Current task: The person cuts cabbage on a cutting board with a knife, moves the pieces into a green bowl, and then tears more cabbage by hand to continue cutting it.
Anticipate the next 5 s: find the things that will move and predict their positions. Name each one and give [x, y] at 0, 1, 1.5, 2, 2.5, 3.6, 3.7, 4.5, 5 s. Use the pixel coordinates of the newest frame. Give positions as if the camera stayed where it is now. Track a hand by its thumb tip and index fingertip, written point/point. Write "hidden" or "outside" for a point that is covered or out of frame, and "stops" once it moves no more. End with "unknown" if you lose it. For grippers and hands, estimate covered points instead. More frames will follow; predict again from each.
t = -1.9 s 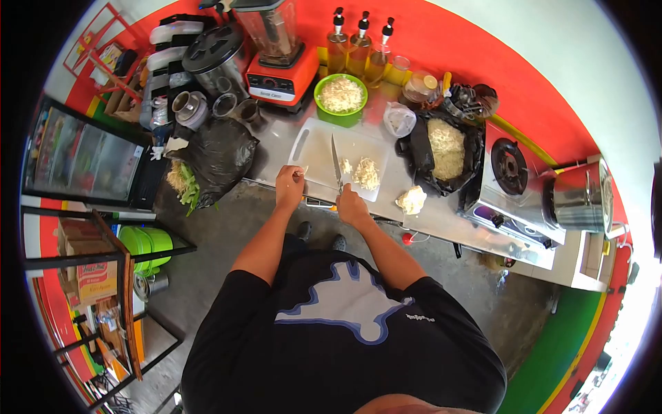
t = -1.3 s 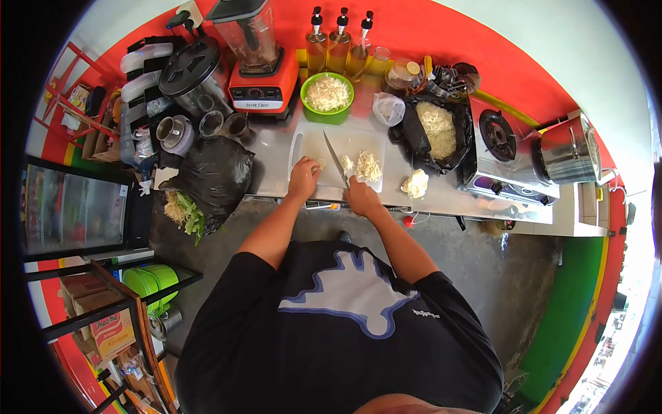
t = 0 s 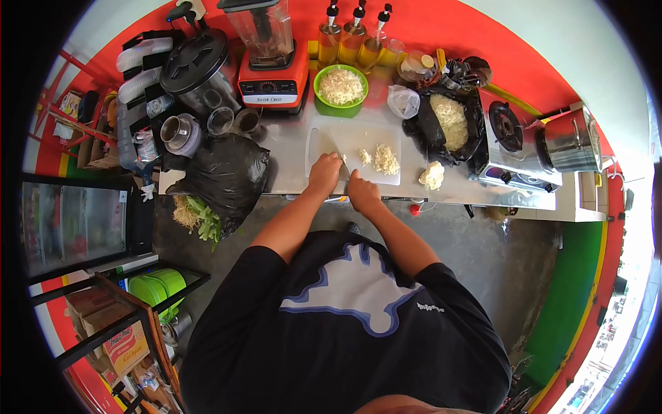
kitchen knife: [342, 161] [340, 158] [340, 160] [338, 161] [337, 163] [350, 156] [366, 155] [353, 164] [350, 162]
right hand: [355, 188]/[358, 178] [350, 182]/[354, 175] [349, 185]/[353, 178] [347, 181]/[351, 174] [347, 182]/[349, 177] [358, 183]/[362, 177] [369, 184]/[373, 180] [363, 189]/[366, 181] [361, 188]/[364, 181]

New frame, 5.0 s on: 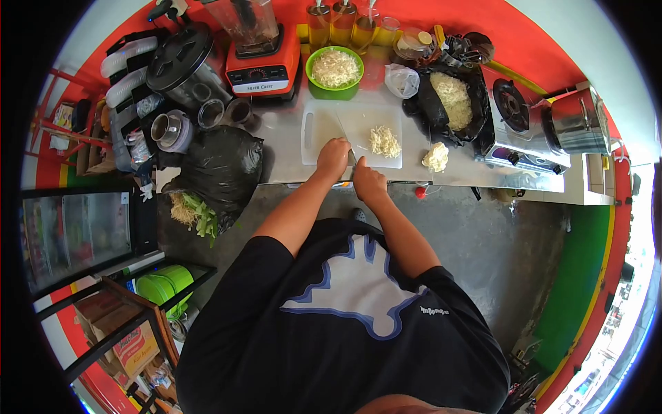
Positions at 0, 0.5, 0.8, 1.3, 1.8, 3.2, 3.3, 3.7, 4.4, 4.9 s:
kitchen knife: [348, 146] [346, 142] [347, 144] [346, 140] [346, 141] [342, 134] [347, 134] [339, 140] [392, 137] [412, 135]
left hand: [345, 147]/[347, 149] [346, 148]/[346, 149] [347, 147]/[347, 147] [344, 146]/[343, 144] [344, 146]/[343, 146] [341, 144]/[342, 145] [340, 143]/[341, 144] [310, 144]/[307, 129] [309, 139]/[302, 127] [310, 132]/[305, 135]
right hand: [361, 173]/[364, 165] [358, 170]/[362, 161] [358, 171]/[362, 164] [358, 168]/[361, 159] [358, 168]/[362, 159] [356, 165]/[359, 158] [360, 164]/[363, 156] [357, 166]/[357, 161] [391, 166]/[399, 160] [404, 164]/[412, 161]

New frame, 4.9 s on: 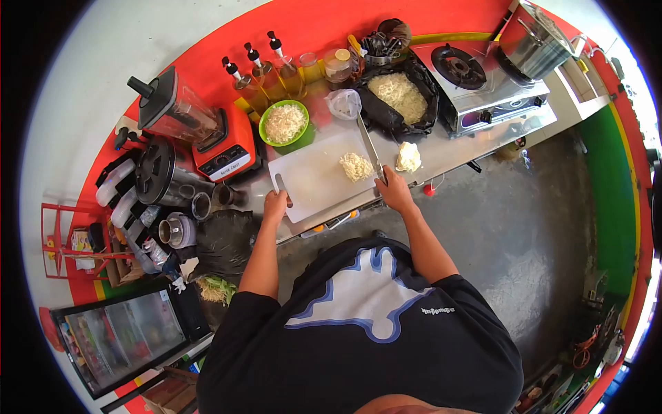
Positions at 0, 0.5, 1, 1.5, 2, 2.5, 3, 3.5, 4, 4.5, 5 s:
kitchen knife: [371, 150] [376, 139] [329, 110] [305, 133] [295, 126] [292, 115] [297, 121] [297, 120] [320, 126] [365, 155] [364, 156]
white cutting board: [325, 174] [331, 183] [302, 171] [276, 162] [275, 161] [275, 162] [275, 165] [272, 185] [308, 203] [332, 190] [328, 181]
pile of shredded cabbage: [356, 167] [360, 159] [318, 130] [273, 117] [278, 118] hidden hidden hidden hidden hidden hidden
left hand: [287, 188]/[285, 192] [305, 203]/[307, 208] [290, 208]/[291, 205] [281, 185]/[281, 184] [276, 178]/[277, 179] [275, 180]/[273, 178] [275, 184]/[274, 180] [275, 211]/[274, 206] [300, 234]/[301, 232] [314, 211]/[314, 212] [304, 205]/[301, 200]
right hand: [377, 180]/[383, 174] [386, 164]/[391, 161] [355, 126]/[357, 118] [328, 119]/[326, 112] [313, 107]/[306, 105] [304, 104]/[302, 103] [306, 115]/[303, 113] [311, 115]/[312, 109] [348, 139]/[344, 127] [390, 174]/[389, 158] [386, 180]/[384, 169]

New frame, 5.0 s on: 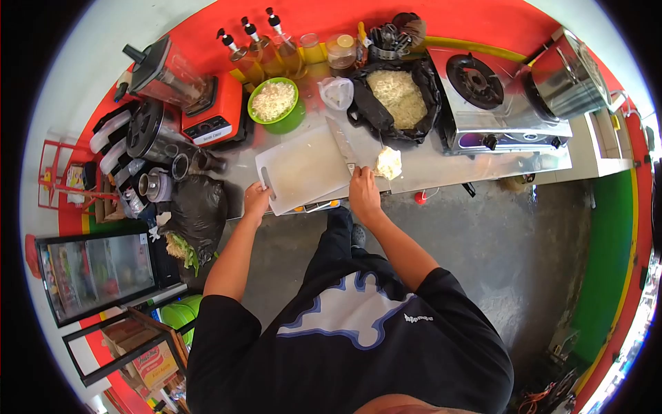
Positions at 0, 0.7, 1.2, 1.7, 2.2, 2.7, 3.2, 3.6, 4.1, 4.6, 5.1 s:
large cabbage chunk: [389, 162] [389, 162] [413, 178] [312, 166] [272, 170] [277, 188] [321, 181] [368, 174] [386, 177] [382, 181] [383, 162]
cabbage leaf piece: hidden hidden hidden hidden hidden hidden hidden hidden [353, 152] [347, 168] [318, 176]
left hand: [270, 187]/[271, 181] [389, 165]/[390, 140] [411, 176]/[406, 162] [303, 174]/[293, 153] [255, 178]/[251, 166] [258, 176]/[257, 166] [299, 158]/[304, 156] [346, 143]/[350, 144] [368, 157]/[371, 153] [352, 170]/[358, 170] [325, 180]/[329, 178]
right hand: [357, 182]/[359, 170] [421, 201]/[428, 190] [419, 191]/[426, 170] [318, 170]/[317, 149] [275, 168]/[273, 162] [281, 185]/[282, 175] [336, 185]/[328, 160] [388, 177]/[374, 147] [404, 172]/[386, 149] [399, 171]/[372, 172] [386, 165]/[392, 154]

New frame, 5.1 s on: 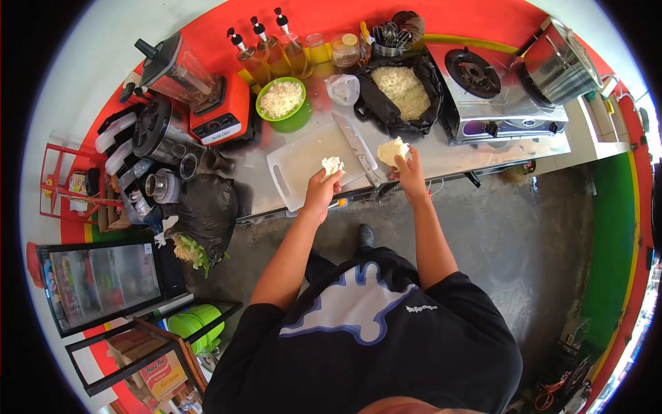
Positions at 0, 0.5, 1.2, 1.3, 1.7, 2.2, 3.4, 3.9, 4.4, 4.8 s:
kitchen knife: [358, 148] [358, 148] [349, 145] [351, 148] [325, 151] [309, 157] [309, 155] [318, 159] stops
cabbage leaf piece: [332, 166] [318, 170] [322, 169] [320, 165] [322, 162] [321, 162] [321, 162] [313, 165] stops
left hand: [340, 169]/[343, 168] [315, 169]/[311, 162] [318, 175]/[316, 165] [317, 168]/[315, 159] [318, 162]/[316, 153] [316, 161]/[312, 157] [313, 163]/[312, 158] [309, 163]/[304, 156] [316, 168]/[315, 161] [314, 167]/[315, 161]
right hand: [397, 153]/[401, 144] [395, 158]/[413, 142] [360, 168]/[366, 152] [361, 165]/[367, 154] [345, 172]/[353, 174] [334, 179]/[345, 178] [326, 175]/[336, 174] [336, 177]/[347, 174] stops

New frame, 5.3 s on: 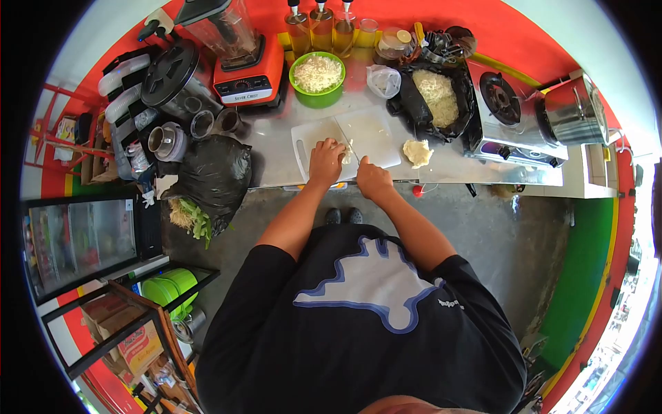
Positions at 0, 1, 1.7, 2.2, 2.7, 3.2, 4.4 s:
kitchen knife: [349, 146] [349, 153] [340, 150] [340, 148] [339, 147] [337, 142] [336, 154]
right hand: [361, 170]/[368, 165] [354, 177]/[364, 174] [339, 174]/[349, 174] [345, 171]/[350, 170] [340, 168]/[350, 168] [342, 167]/[350, 165] [343, 178]/[348, 173]

